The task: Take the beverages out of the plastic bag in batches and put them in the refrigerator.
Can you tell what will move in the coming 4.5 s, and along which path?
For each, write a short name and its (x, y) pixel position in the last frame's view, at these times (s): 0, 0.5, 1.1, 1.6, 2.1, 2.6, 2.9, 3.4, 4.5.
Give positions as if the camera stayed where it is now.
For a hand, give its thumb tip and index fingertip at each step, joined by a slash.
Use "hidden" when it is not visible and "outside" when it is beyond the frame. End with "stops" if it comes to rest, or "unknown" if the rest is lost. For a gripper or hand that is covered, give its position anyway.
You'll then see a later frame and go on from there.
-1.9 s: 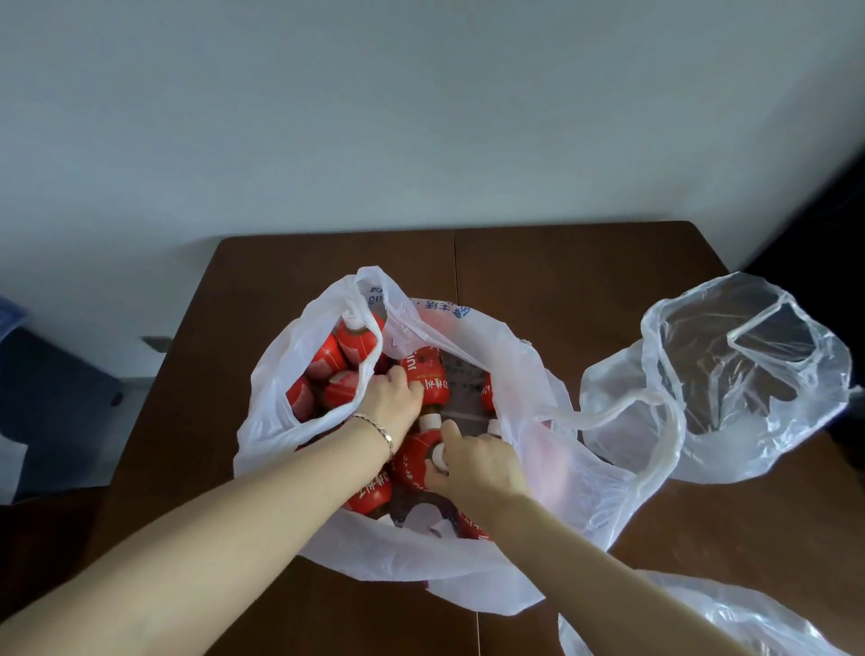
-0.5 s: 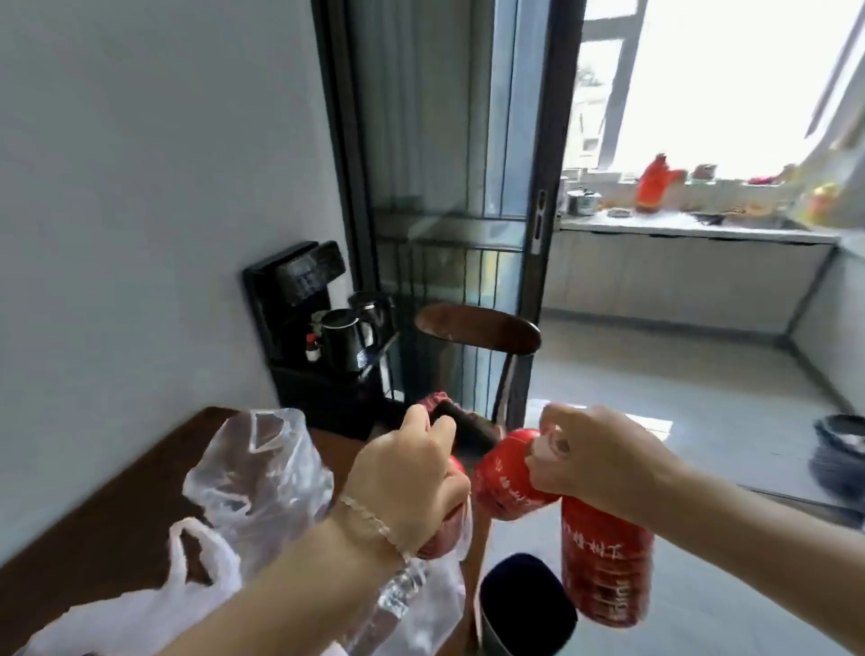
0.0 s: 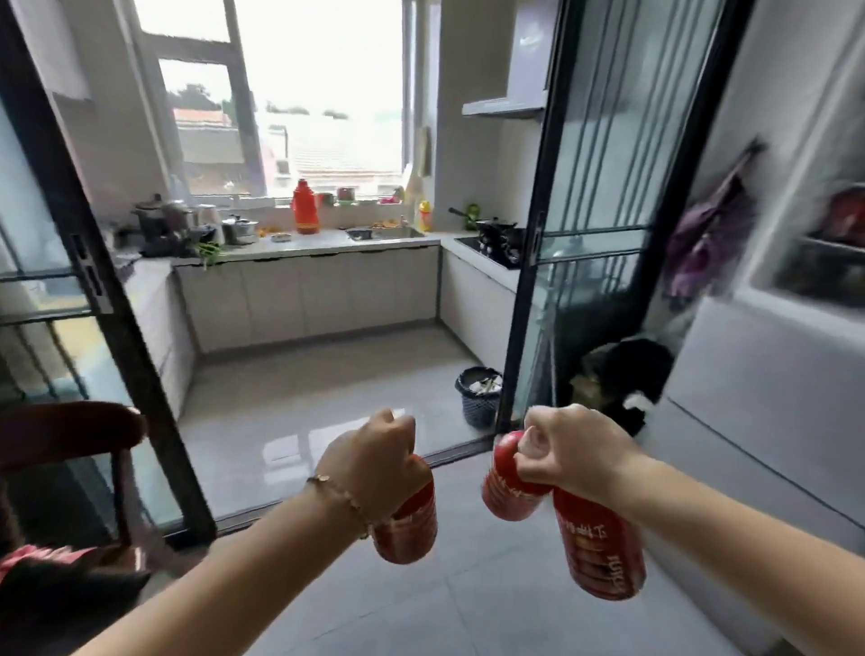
red juice bottle with white cap: (404, 511) (617, 347) (794, 247) outside outside outside outside outside outside
red juice bottle with white cap: (515, 476) (703, 346) (857, 248) outside outside outside outside outside outside
red juice bottle with white cap: (597, 537) (757, 388) outside outside outside outside outside outside outside
left hand: (420, 443)/(411, 438) (647, 318)/(637, 316) (819, 220)/(814, 216) outside outside outside outside outside outside
right hand: (513, 451)/(532, 439) (713, 326)/(729, 325) (864, 227)/outside outside outside outside outside outside outside

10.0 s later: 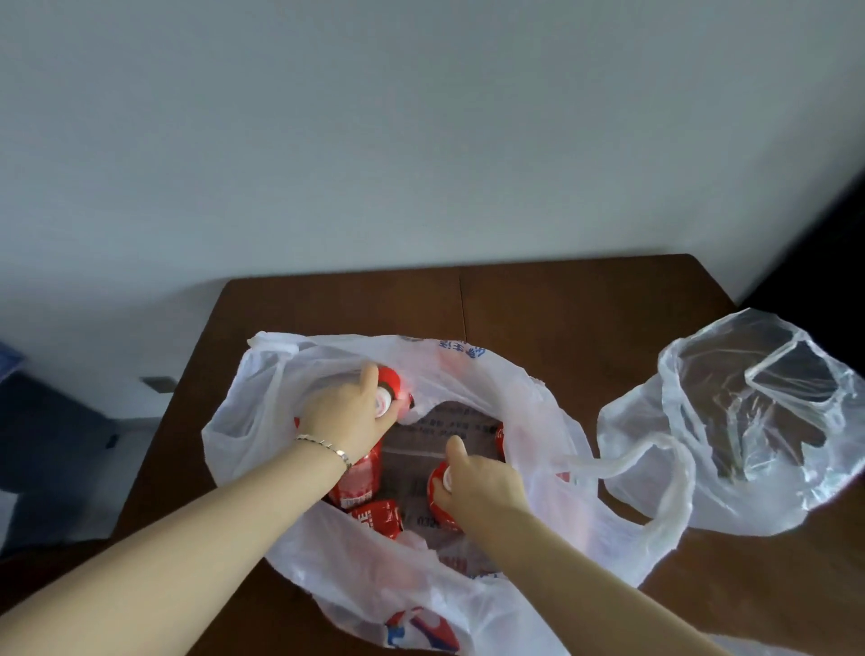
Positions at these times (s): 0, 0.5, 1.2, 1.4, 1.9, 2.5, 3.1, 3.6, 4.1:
red juice bottle with white cap: (447, 492) (499, 496) hidden hidden hidden hidden hidden hidden hidden
red juice bottle with white cap: (354, 473) (263, 497) hidden hidden hidden hidden hidden hidden hidden
red juice bottle with white cap: (388, 394) (411, 422) hidden hidden hidden hidden hidden hidden hidden
left hand: (403, 386)/(369, 357) (426, 400)/(380, 355) unknown
right hand: (441, 464)/(448, 441) (482, 457)/(508, 443) unknown

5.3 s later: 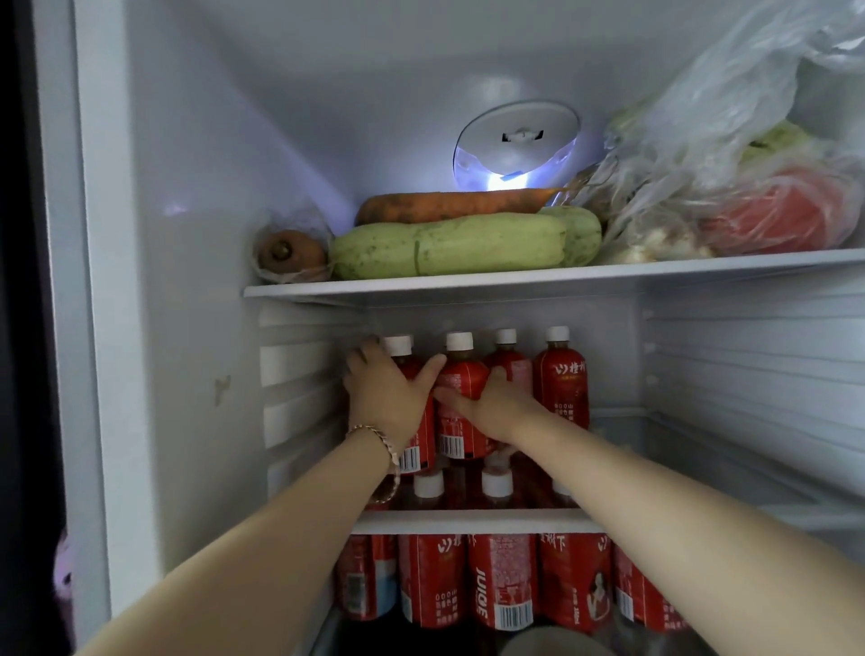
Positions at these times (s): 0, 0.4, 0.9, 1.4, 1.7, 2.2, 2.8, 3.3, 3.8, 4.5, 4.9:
red juice bottle with white cap: (408, 413) (401, 394) (398, 393) (398, 393) hidden hidden hidden hidden hidden hidden hidden
left hand: (442, 357)/(374, 338) (437, 426)/(386, 395) (398, 431)/(388, 420) unknown
right hand: (429, 389)/(487, 363) (432, 400)/(481, 372) (467, 448)/(467, 447) unknown

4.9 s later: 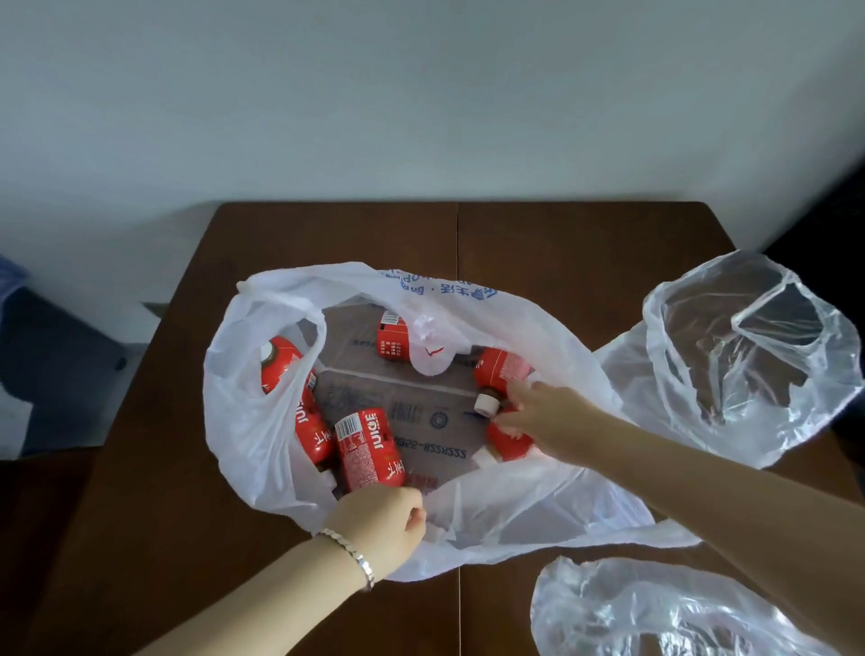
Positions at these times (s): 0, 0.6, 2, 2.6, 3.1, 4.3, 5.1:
red juice bottle with white cap: (497, 375) (497, 375) (497, 375) (489, 373) (396, 407) hidden hidden
red juice bottle with white cap: (369, 450) (364, 444) (416, 488) (419, 484) (413, 489) hidden hidden
left hand: (426, 510)/(416, 504) (392, 507)/(408, 478) (383, 459)/(415, 429) (480, 414)/(486, 395) (412, 385)/(407, 367) unknown
right hand: (525, 434)/(497, 419) (477, 455)/(463, 437) (413, 499)/(437, 454) (439, 512)/(460, 475) (417, 473)/(434, 438) unknown

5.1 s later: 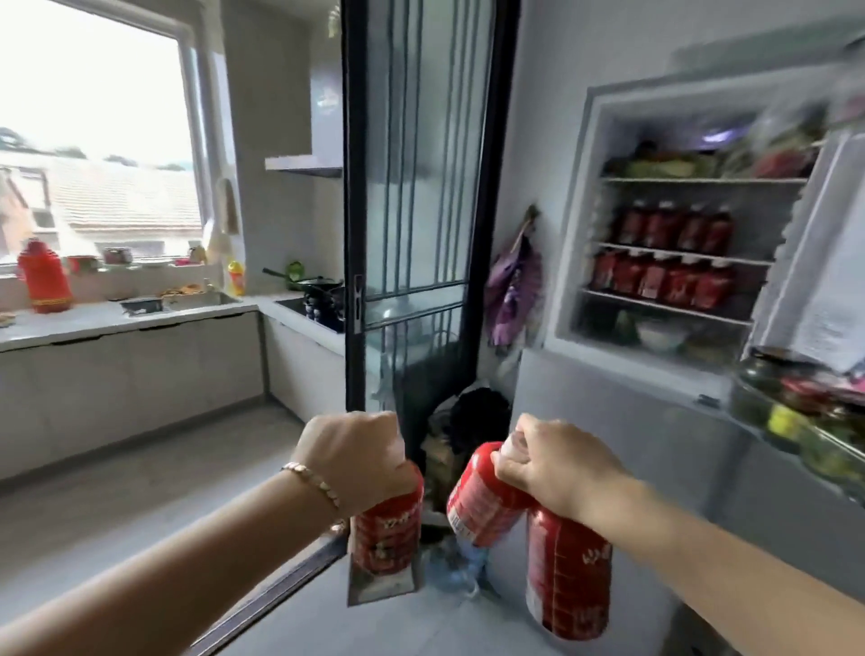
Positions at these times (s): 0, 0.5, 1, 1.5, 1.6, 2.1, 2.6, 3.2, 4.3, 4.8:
red juice bottle with white cap: (387, 521) (563, 308) (633, 230) (640, 228) (639, 230) (639, 224) (639, 224) (639, 223) (626, 224) (620, 225)
red juice bottle with white cap: (488, 494) (615, 324) (676, 243) (676, 239) (673, 240) (673, 240) (670, 239) (670, 238) (680, 230) (680, 230)
red juice bottle with white cap: (569, 568) (647, 340) (695, 257) (686, 247) (685, 246) (697, 227) (698, 235) (697, 240) (709, 229) (705, 229)
left hand: (422, 441)/(395, 430) (584, 284)/(576, 270) (643, 209)/(642, 198) (653, 207)/(649, 200) (653, 208)/(650, 201) (675, 231)/(663, 211) (673, 229)/(662, 212) (672, 228)/(663, 211) (638, 230)/(619, 215) (630, 233)/(609, 225)
right hand: (490, 448)/(520, 448) (611, 278)/(631, 284) (674, 210)/(692, 214) (668, 203)/(685, 207) (661, 205)/(679, 210) (710, 177)/(711, 182) (691, 217)/(705, 202) (681, 236)/(691, 228) (689, 240)/(728, 211) (688, 248)/(711, 218)

